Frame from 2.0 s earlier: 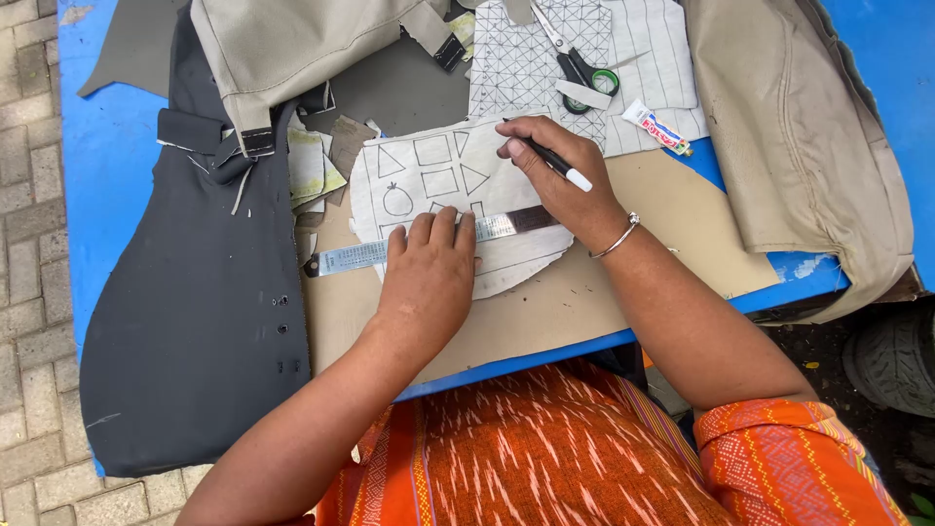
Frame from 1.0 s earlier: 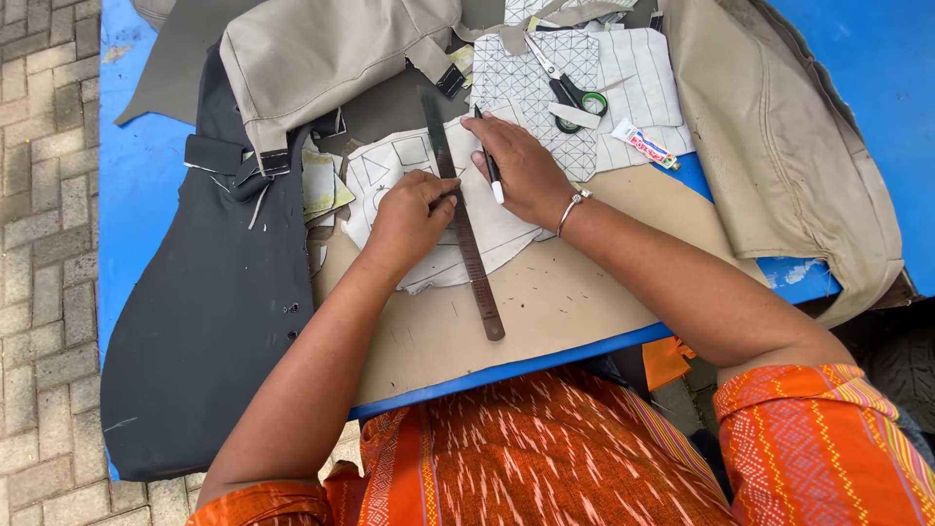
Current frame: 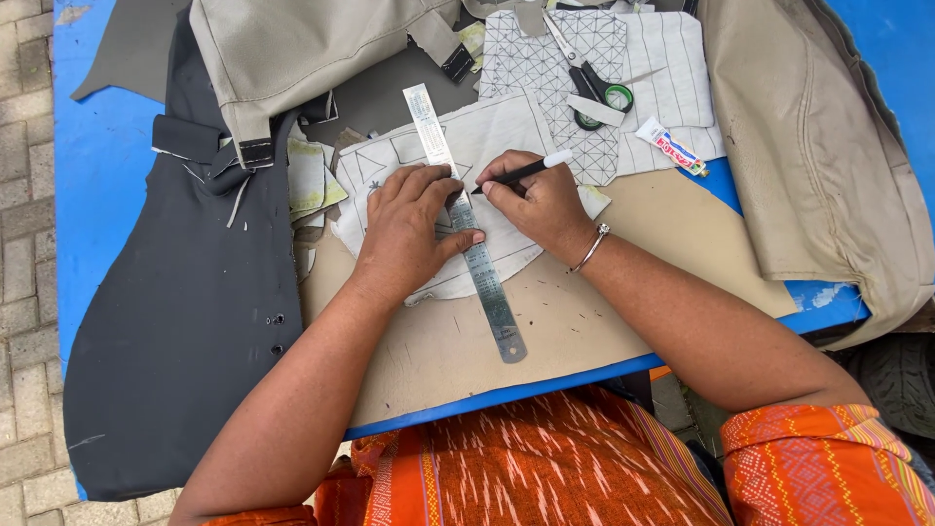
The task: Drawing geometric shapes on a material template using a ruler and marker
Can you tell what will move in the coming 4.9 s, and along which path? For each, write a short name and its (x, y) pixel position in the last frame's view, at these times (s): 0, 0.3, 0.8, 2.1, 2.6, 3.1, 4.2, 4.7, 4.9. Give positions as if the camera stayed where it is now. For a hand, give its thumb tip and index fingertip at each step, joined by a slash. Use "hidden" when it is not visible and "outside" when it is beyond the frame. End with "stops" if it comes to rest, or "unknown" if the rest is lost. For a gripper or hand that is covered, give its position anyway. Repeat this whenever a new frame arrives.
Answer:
steel ruler: (465, 224) (467, 223) (468, 222) (474, 232) (494, 237) (478, 212) stops
black marker with white end: (522, 172) (520, 172) (517, 174) (536, 168) (542, 197) (558, 187) (549, 202) (535, 171) (534, 170)
left hand: (478, 239)/(461, 186) (481, 238)/(463, 183) (481, 237)/(465, 183) (484, 255)/(485, 210) (481, 286)/(485, 226) (513, 302)/(504, 251) (541, 306)/(494, 232) (546, 303)/(494, 225) (546, 301)/(495, 223)
right hand: (486, 182)/(482, 182) (486, 181)/(482, 181) (484, 181)/(480, 182) (503, 147)/(480, 130) (532, 209)/(513, 186) (541, 191)/(517, 184) (523, 214)/(504, 193) (492, 185)/(486, 173) (494, 186)/(488, 181)

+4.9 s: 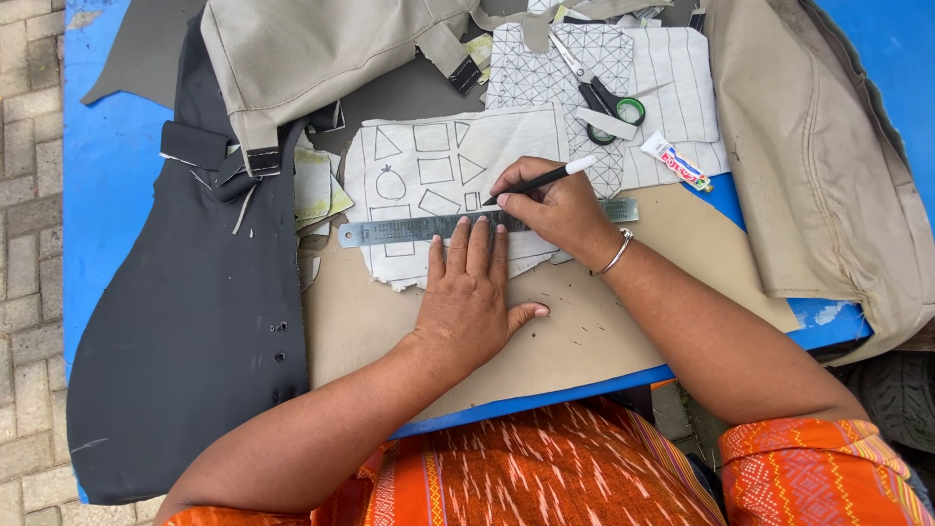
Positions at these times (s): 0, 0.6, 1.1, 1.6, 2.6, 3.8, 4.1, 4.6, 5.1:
steel ruler: (488, 222) (488, 221) (488, 220) (489, 220) (470, 233) (470, 219) (476, 219) stops
black marker with white end: (539, 181) (534, 182) (532, 185) (534, 187) (594, 159) (550, 174) (550, 172) (539, 179) (535, 178)
left hand: (549, 312)/(500, 233) (549, 313)/(500, 231) (548, 312)/(500, 231) (549, 309)/(500, 230) (460, 238)/(473, 206) (480, 216)/(476, 191) (480, 251)/(477, 188) (495, 252)/(481, 189) (495, 252)/(481, 189)
right hand: (500, 196)/(494, 191) (498, 200)/(492, 194) (498, 201)/(492, 195) (499, 201)/(496, 198) (556, 133)/(546, 120) (512, 185)/(505, 178) (513, 185)/(506, 178) (504, 190)/(499, 186) (502, 188)/(498, 184)

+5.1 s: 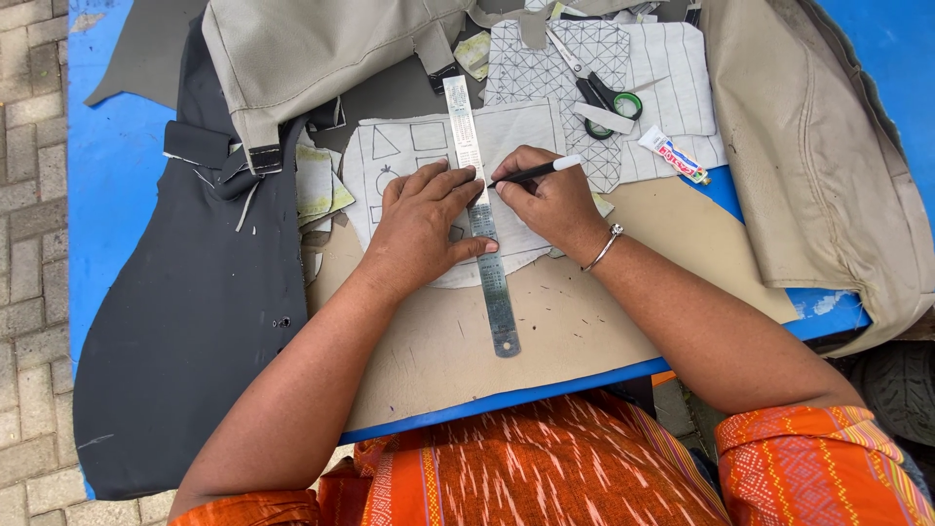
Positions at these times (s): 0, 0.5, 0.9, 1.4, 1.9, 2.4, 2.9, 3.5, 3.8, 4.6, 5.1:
steel ruler: (481, 216) (481, 216) (481, 215) (474, 217) (494, 184) (487, 193) (491, 188) (490, 183) (489, 185) (485, 197) (483, 198)
black marker with white end: (533, 172) (531, 179) (547, 166) (518, 191) (550, 184) (540, 202) (549, 197) (553, 191) (552, 190) (555, 168) (542, 160)
white template with drawn shapes: (457, 194) (457, 194) (457, 194) (457, 194) (468, 178) (467, 187) (471, 190) (466, 192) stops
left hand: (495, 246)/(480, 184) (496, 248)/(481, 185) (492, 244)/(479, 186) (472, 227)/(484, 204) (474, 253)/(473, 213) (544, 308)/(504, 241) (548, 312)/(512, 239) (548, 293)/(507, 221) (553, 304)/(513, 228) (535, 276)/(491, 205) (536, 276)/(492, 205)
right hand: (501, 183)/(497, 179) (498, 191)/(495, 188) (508, 172)/(501, 169) (515, 187)/(483, 162) (530, 185)/(521, 156) (519, 208)/(511, 184) (526, 196)/(517, 174) (528, 188)/(519, 170) (526, 188)/(518, 170) (515, 160)/(503, 142) (505, 176)/(501, 169)

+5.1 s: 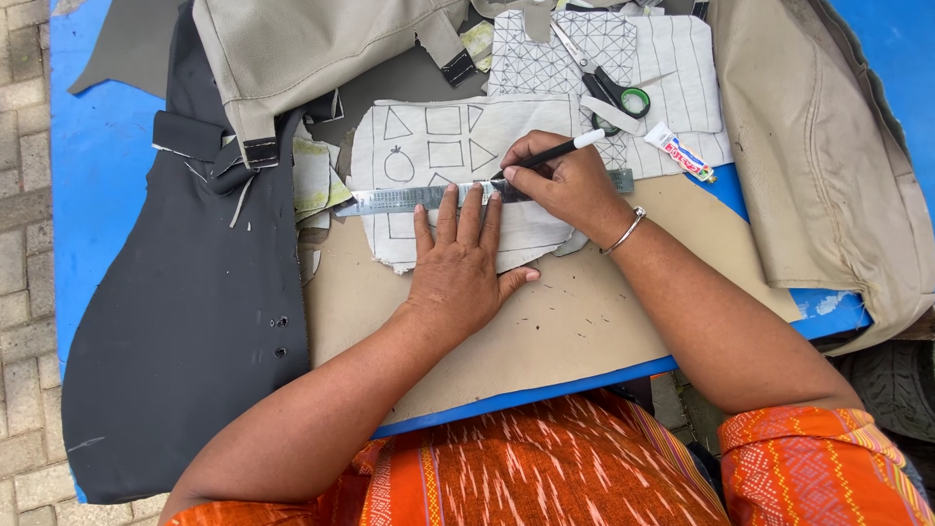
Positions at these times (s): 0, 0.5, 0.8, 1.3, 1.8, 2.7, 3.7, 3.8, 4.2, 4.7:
steel ruler: (486, 193) (486, 192) (486, 192) (486, 190) (510, 164) (480, 228) (485, 218) (484, 219) (479, 232) (478, 240)
black marker with white end: (548, 155) (542, 158) (547, 158) (553, 163) (549, 161) (567, 168) (524, 149) (539, 148) (545, 157) (539, 159)
white template with drawn shapes: (466, 183) (466, 183) (466, 183) (466, 183) (466, 183) (466, 183) (443, 169) stops
left hand: (541, 273)/(495, 200) (540, 273)/(495, 199) (540, 273)/(495, 199) (518, 243)/(483, 171) (493, 267)/(486, 221) (458, 245)/(461, 215) (453, 239)/(464, 210) (450, 239)/(464, 209) (448, 242)/(466, 219) (449, 251)/(470, 226)
right hand: (509, 171)/(505, 164) (506, 172)/(503, 167) (510, 171)/(506, 166) (518, 148)/(499, 132) (536, 174)/(523, 136) (534, 156)/(523, 132) (503, 140)/(485, 118) (518, 141)/(503, 115) (503, 164)/(497, 155) (500, 182)/(496, 177)

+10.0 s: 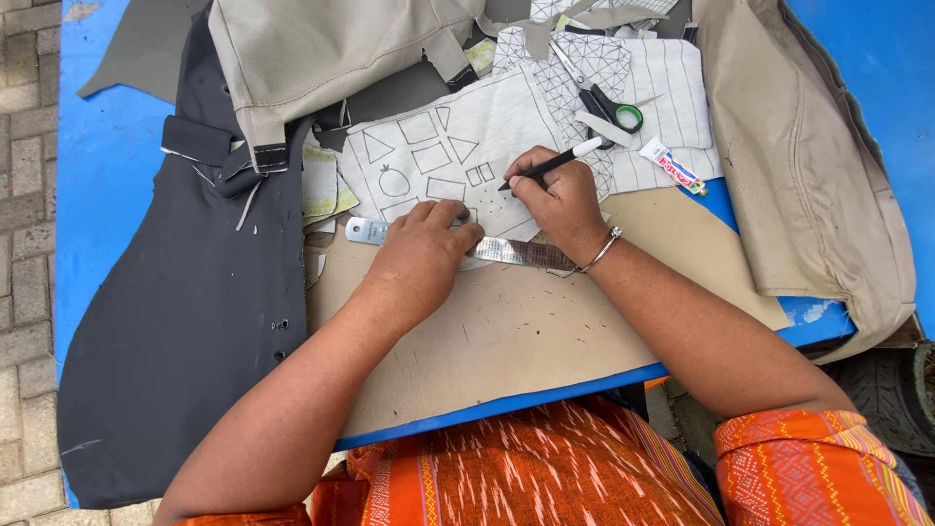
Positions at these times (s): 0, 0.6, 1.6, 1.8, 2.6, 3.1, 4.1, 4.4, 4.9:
black marker with white end: (549, 165) (562, 155) (539, 176) (536, 179) (533, 185) (536, 184) (544, 172) stops
right hand: (513, 176)/(508, 176) (520, 169)/(513, 164) (500, 179)/(495, 178) (498, 183)/(493, 182) (496, 191)/(490, 190) (495, 194)/(492, 194) (505, 177)/(499, 177) (502, 178)/(496, 176) (509, 178)/(503, 177)

